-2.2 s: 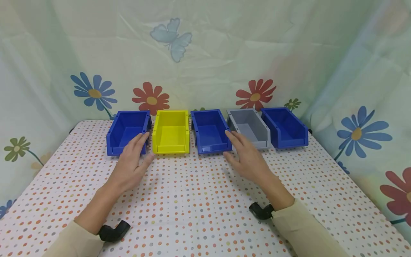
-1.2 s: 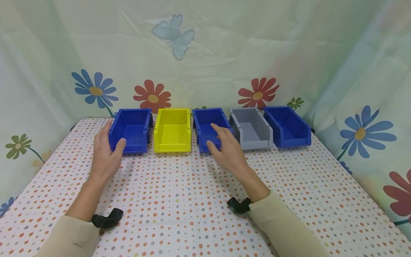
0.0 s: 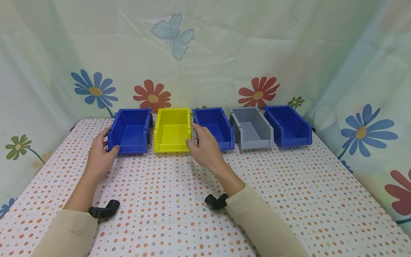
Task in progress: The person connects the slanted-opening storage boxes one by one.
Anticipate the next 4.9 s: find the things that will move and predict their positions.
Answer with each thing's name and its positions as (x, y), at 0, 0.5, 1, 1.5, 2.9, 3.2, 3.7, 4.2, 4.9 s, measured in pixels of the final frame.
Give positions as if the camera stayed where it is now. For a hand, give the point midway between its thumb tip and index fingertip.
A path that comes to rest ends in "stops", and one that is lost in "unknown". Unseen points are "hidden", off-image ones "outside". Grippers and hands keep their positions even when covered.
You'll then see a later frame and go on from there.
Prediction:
yellow storage box: (173, 131) (173, 131) (172, 131) (173, 131) (175, 123) stops
right hand: (198, 131) (193, 132) (196, 130) (197, 130) (200, 126) (200, 127) (199, 126) (198, 122) (197, 120)

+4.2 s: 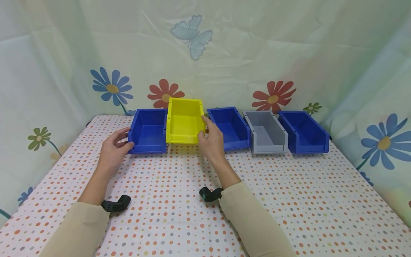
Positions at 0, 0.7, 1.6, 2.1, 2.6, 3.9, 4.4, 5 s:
right hand: (211, 123) (210, 121) (201, 118) (189, 118) (177, 123) (172, 126) (173, 127) (173, 131)

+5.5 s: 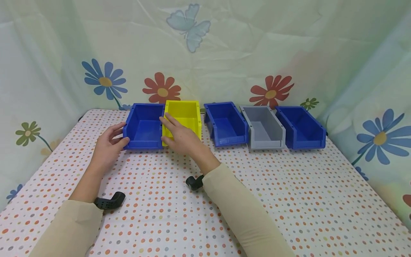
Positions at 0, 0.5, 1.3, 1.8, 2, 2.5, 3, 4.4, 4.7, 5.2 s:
right hand: (169, 127) (169, 128) (169, 131) (170, 131) (169, 131) (168, 130) (173, 128) (211, 117) (220, 117) (229, 117)

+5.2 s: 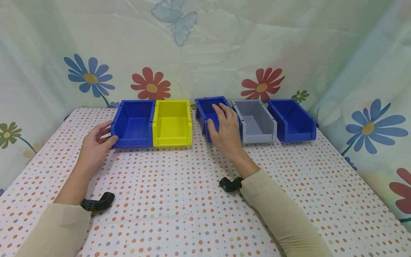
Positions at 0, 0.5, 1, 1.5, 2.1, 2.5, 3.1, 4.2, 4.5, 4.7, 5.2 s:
blue storage box: (217, 119) (216, 119) (212, 120) (212, 119) (212, 119) (213, 116) (214, 112) stops
right hand: (220, 113) (223, 116) (224, 114) (234, 116) (237, 117) (238, 115) (239, 112) (242, 111) (240, 112) stops

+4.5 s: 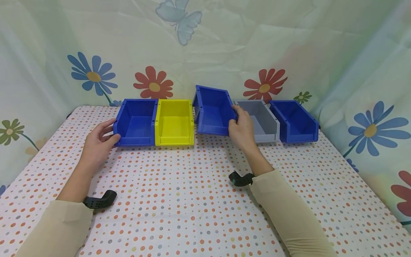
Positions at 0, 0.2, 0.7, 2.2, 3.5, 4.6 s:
right hand: (242, 112) (242, 112) (240, 111) (218, 110) (202, 115) (202, 116)

